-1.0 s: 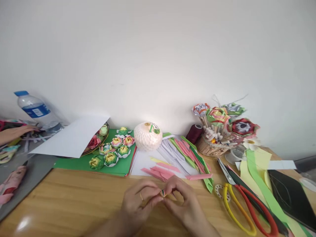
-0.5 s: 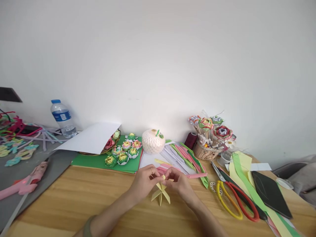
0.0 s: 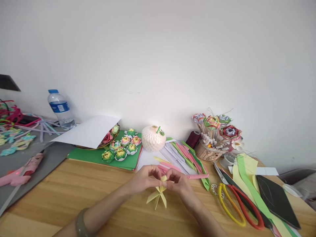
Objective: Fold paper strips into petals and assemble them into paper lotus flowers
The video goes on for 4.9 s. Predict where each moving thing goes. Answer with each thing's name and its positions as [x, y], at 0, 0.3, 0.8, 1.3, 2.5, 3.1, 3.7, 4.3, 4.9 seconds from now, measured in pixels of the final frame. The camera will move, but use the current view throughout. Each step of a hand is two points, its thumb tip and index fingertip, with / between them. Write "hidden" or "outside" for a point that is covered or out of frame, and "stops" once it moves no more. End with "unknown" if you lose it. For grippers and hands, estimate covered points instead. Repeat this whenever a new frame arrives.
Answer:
unfinished yellow and pink paper lotus: [161, 190] [163, 184] [163, 181] [161, 181] [159, 183] [159, 184] [159, 186] [160, 182] [160, 183]
left hand: [165, 183]/[161, 180] [167, 179]/[163, 175] [165, 172]/[165, 169] [163, 174]/[164, 171] [162, 173]/[160, 172] [163, 174]/[161, 174] [161, 174]/[160, 176] [163, 173]/[161, 172] [162, 176]/[161, 173]
right hand: [163, 183]/[168, 181] [165, 178]/[168, 177] [167, 173]/[166, 171] [163, 173]/[167, 173] [161, 172]/[164, 175] [161, 171]/[166, 177] [163, 176]/[164, 179] [162, 174]/[162, 179] [163, 176]/[162, 180]

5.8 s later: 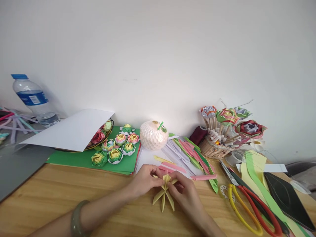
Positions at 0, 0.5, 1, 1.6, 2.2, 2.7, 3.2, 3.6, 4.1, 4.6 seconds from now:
unfinished yellow and pink paper lotus: [165, 189] [168, 185] [165, 175] [167, 181] [165, 183] [165, 183] [164, 182] [163, 179] [163, 186] [164, 191]
left hand: [166, 183]/[163, 182] [165, 184]/[166, 189] [160, 178]/[164, 185] [164, 177]/[172, 179] [162, 173]/[166, 180] [160, 172]/[164, 178] [157, 169]/[161, 176] [157, 174]/[163, 178] [159, 184]/[166, 185] [160, 195]/[168, 199]
right hand: [166, 181]/[167, 186] [177, 188]/[171, 187] [178, 180]/[176, 187] [172, 181]/[173, 194] [171, 182]/[173, 198] [172, 180]/[176, 198] [172, 181]/[176, 197] [173, 181]/[170, 185] [169, 188]/[163, 187] [171, 201]/[166, 187]

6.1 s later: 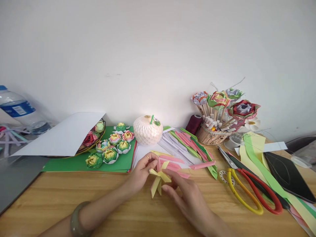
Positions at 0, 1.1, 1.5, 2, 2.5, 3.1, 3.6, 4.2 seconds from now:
unfinished yellow and pink paper lotus: [159, 176] [161, 178] [160, 179] [163, 181] [168, 183] [169, 181] [169, 181] [168, 193]
left hand: [159, 160]/[159, 168] [162, 163]/[160, 167] [155, 155]/[160, 170] [169, 178]/[170, 172] [170, 181]/[168, 175] [169, 180]/[168, 175] [169, 183]/[168, 178] [170, 185]/[166, 180]
right hand: [166, 185]/[161, 174] [179, 164]/[176, 171] [167, 169]/[164, 173] [171, 177]/[166, 168] [172, 178]/[173, 175] [172, 177]/[174, 178] [173, 179]/[176, 182] [169, 182]/[176, 186]

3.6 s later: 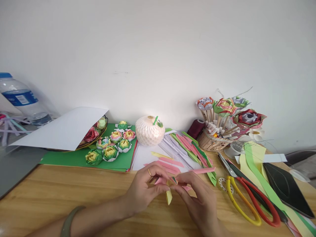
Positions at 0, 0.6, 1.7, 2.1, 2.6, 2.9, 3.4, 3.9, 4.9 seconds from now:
unfinished yellow and pink paper lotus: [170, 185] [168, 196] [165, 193] [164, 191] [165, 189] [165, 187] [165, 188] [164, 187] [168, 170]
left hand: [170, 186]/[169, 181] [171, 189]/[167, 183] [169, 182]/[165, 180] [169, 178]/[165, 177] [167, 181]/[163, 179] [168, 179]/[163, 177] [166, 182]/[164, 179] [164, 181]/[162, 180] [163, 171]/[168, 176]
right hand: [174, 182]/[177, 186] [170, 185]/[176, 190] [169, 179]/[170, 186] [166, 179]/[170, 184] [165, 179]/[169, 183] [165, 179]/[168, 184] [166, 181]/[168, 186] [169, 181]/[168, 188] [173, 173]/[173, 184]

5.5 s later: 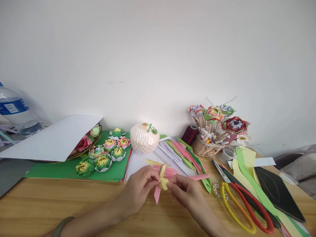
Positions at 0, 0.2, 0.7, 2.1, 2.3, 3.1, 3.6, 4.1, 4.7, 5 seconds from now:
unfinished yellow and pink paper lotus: [161, 182] [162, 185] [162, 187] [161, 192] [159, 195] [161, 192] [161, 191] [161, 190] [162, 190] [162, 200]
left hand: [157, 178]/[158, 184] [158, 178]/[158, 184] [158, 178]/[157, 183] [161, 177]/[159, 180] [163, 183]/[165, 180] [162, 188]/[160, 187] [164, 191]/[159, 192] [162, 192]/[159, 198] [162, 192]/[161, 196] [166, 191]/[160, 191]
right hand: [165, 181]/[170, 194] [166, 181]/[173, 192] [169, 181]/[177, 192] [167, 183]/[162, 181] [164, 186]/[160, 173] [165, 189]/[164, 184] [167, 189]/[163, 185] [168, 189]/[162, 184] [168, 189]/[164, 186] [164, 193]/[169, 195]

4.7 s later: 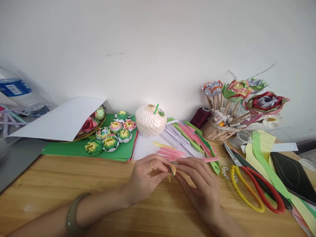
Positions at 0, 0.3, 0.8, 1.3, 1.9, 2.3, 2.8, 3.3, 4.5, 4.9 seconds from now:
unfinished yellow and pink paper lotus: [171, 171] [171, 180] [169, 178] [168, 178] [168, 179] [168, 179] [167, 185] [167, 188] [163, 178] [164, 178]
left hand: [171, 173]/[170, 176] [176, 172]/[168, 171] [172, 169]/[167, 169] [171, 170]/[167, 169] [171, 169]/[167, 169] [170, 170]/[167, 167] [172, 169]/[166, 169] [172, 172]/[167, 171] [166, 170]/[162, 170] [167, 160]/[168, 161]
right hand: [177, 170]/[173, 167] [173, 173]/[179, 175] [170, 167]/[174, 169] [169, 166]/[170, 168] [170, 166]/[173, 171] [171, 166]/[172, 169] [170, 169]/[174, 174] [169, 169]/[174, 175] [167, 169]/[167, 173] [172, 170]/[171, 176]

